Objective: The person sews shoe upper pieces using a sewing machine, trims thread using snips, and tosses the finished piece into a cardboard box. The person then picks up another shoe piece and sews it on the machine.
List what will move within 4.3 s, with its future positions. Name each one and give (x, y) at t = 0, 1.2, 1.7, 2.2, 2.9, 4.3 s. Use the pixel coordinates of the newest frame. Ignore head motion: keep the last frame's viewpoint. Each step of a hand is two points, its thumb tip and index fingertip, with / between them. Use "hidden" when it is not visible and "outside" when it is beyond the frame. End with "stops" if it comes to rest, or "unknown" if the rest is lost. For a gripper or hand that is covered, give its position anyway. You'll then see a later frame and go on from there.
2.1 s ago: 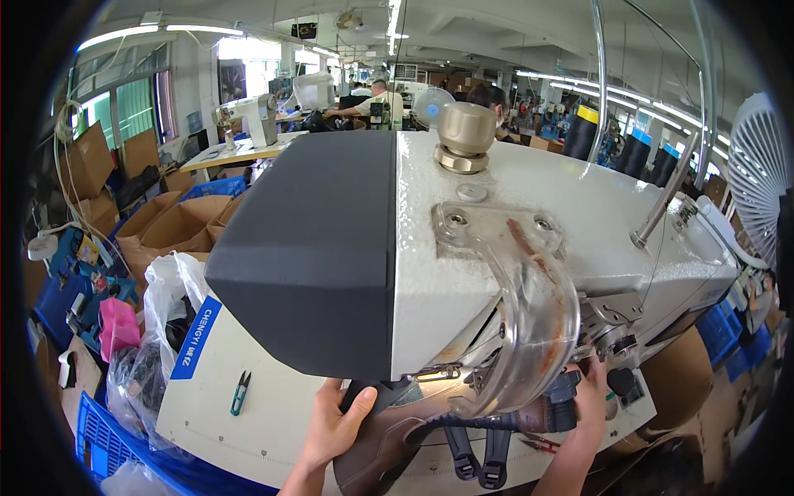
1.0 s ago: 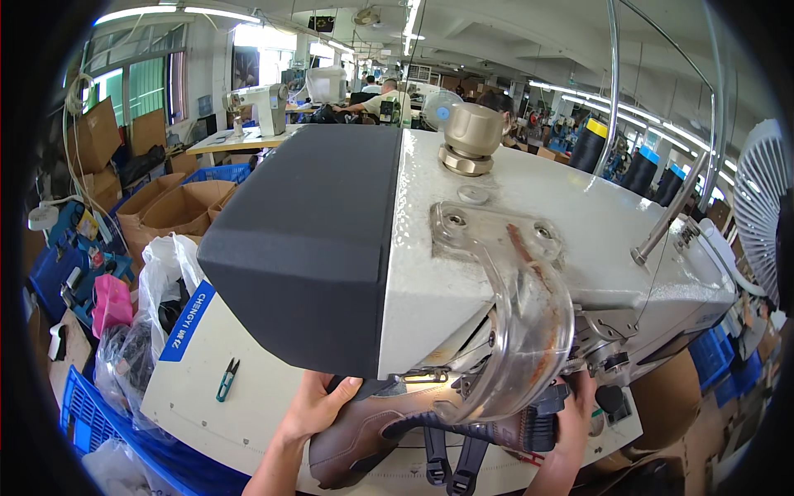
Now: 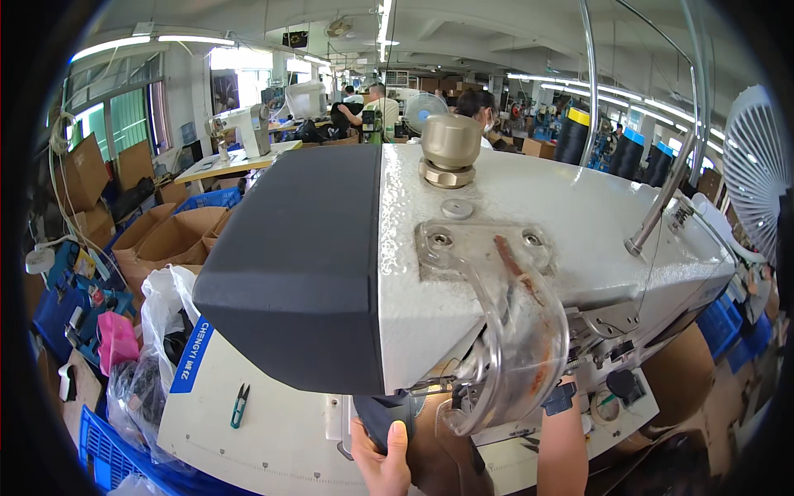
brown shoe upper with black pads and straps: (437, 440) (428, 442) (434, 436) (419, 425) (425, 414) (416, 395)
left hand: (391, 421)/(391, 409) (374, 389)/(382, 396) (374, 379)/(381, 375) (373, 372)/(374, 358) (373, 378)/(376, 369) (369, 367)/(369, 364)
right hand: (533, 350)/(543, 342) (432, 419)/(434, 409) (450, 418)/(451, 416) (432, 444)/(444, 407) (458, 432)/(448, 407) (460, 404)/(466, 394)

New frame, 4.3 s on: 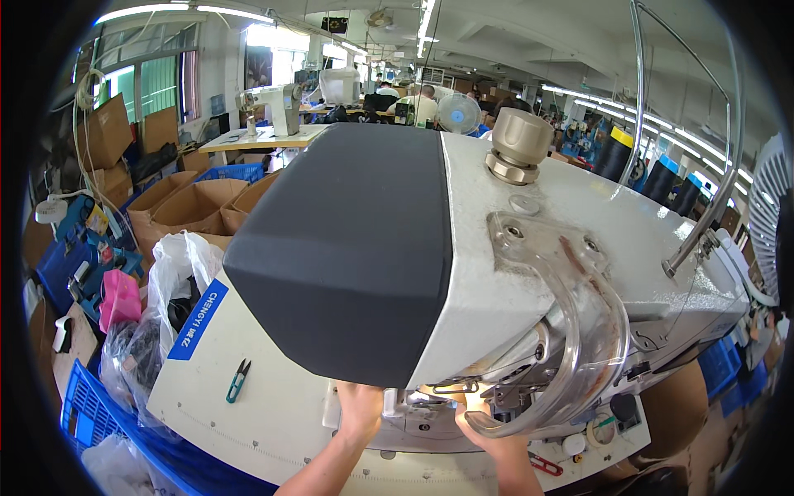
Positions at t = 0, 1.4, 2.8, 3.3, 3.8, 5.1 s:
brown shoe upper with black pads and straps: (422, 393) (321, 410) (329, 374) (318, 366) (318, 369) (320, 453)
left hand: (379, 359)/(379, 357) (232, 436)/(196, 386) (248, 319)/(241, 288) (267, 361)/(241, 322) (264, 379)/(239, 346) (228, 461)/(192, 403)
right hand: (464, 408)/(472, 398) (416, 411)/(411, 430) (419, 429)/(415, 416) (421, 418)/(415, 414) (423, 422)/(419, 414) (410, 434)/(400, 419)

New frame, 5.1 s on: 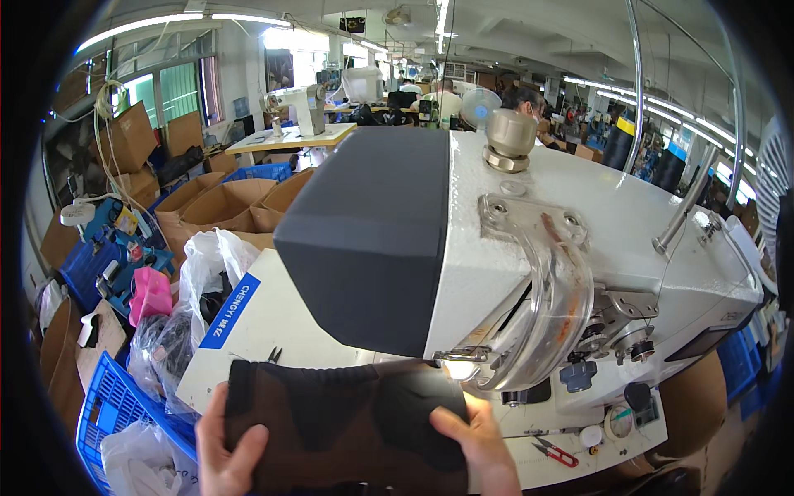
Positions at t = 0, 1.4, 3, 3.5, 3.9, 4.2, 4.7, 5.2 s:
brown shoe upper with black pads and straps: (345, 428) (352, 394) (389, 375) (393, 368) (341, 400) (319, 406) (370, 434) (737, 430)
left hand: (257, 433)/(226, 380) (281, 328)/(288, 301) (313, 260)/(320, 249) (291, 267)/(306, 269) (204, 331)/(214, 326) (180, 352)/(187, 353) (226, 437)/(191, 407) (270, 431)/(303, 444)
right hand: (431, 414)/(423, 400) (436, 399)/(430, 408) (443, 396)/(429, 403) (451, 390)/(442, 410) (426, 468)/(387, 441) outside/(378, 441) outside/(461, 491) unknown

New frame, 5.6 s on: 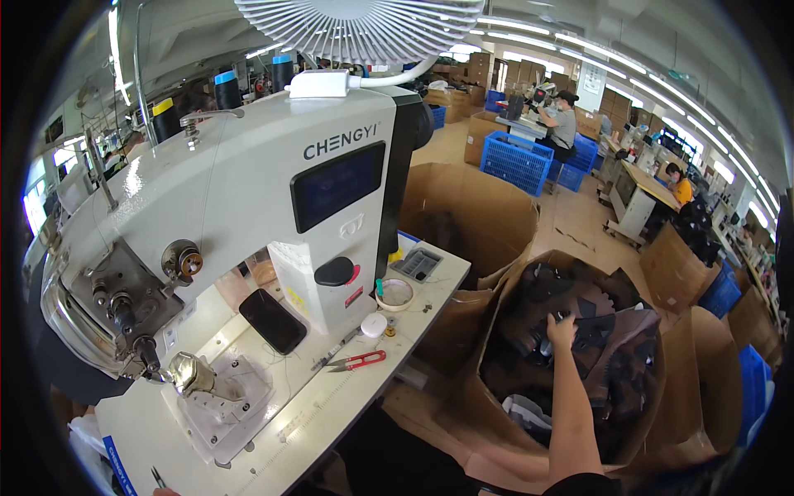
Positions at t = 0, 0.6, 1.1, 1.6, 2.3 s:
brown shoe upper with black pads and straps: (605, 341) (537, 331) outside (251, 461) (231, 469)
left hand: outside (308, 467)/(330, 461) outside/(193, 471) (248, 449)/(216, 429) (191, 434)/(193, 451)
right hand: (551, 316)/(572, 314) (606, 320)/(594, 314) (306, 490)/(301, 476) (283, 411)/(277, 391) (244, 453)/(231, 429)

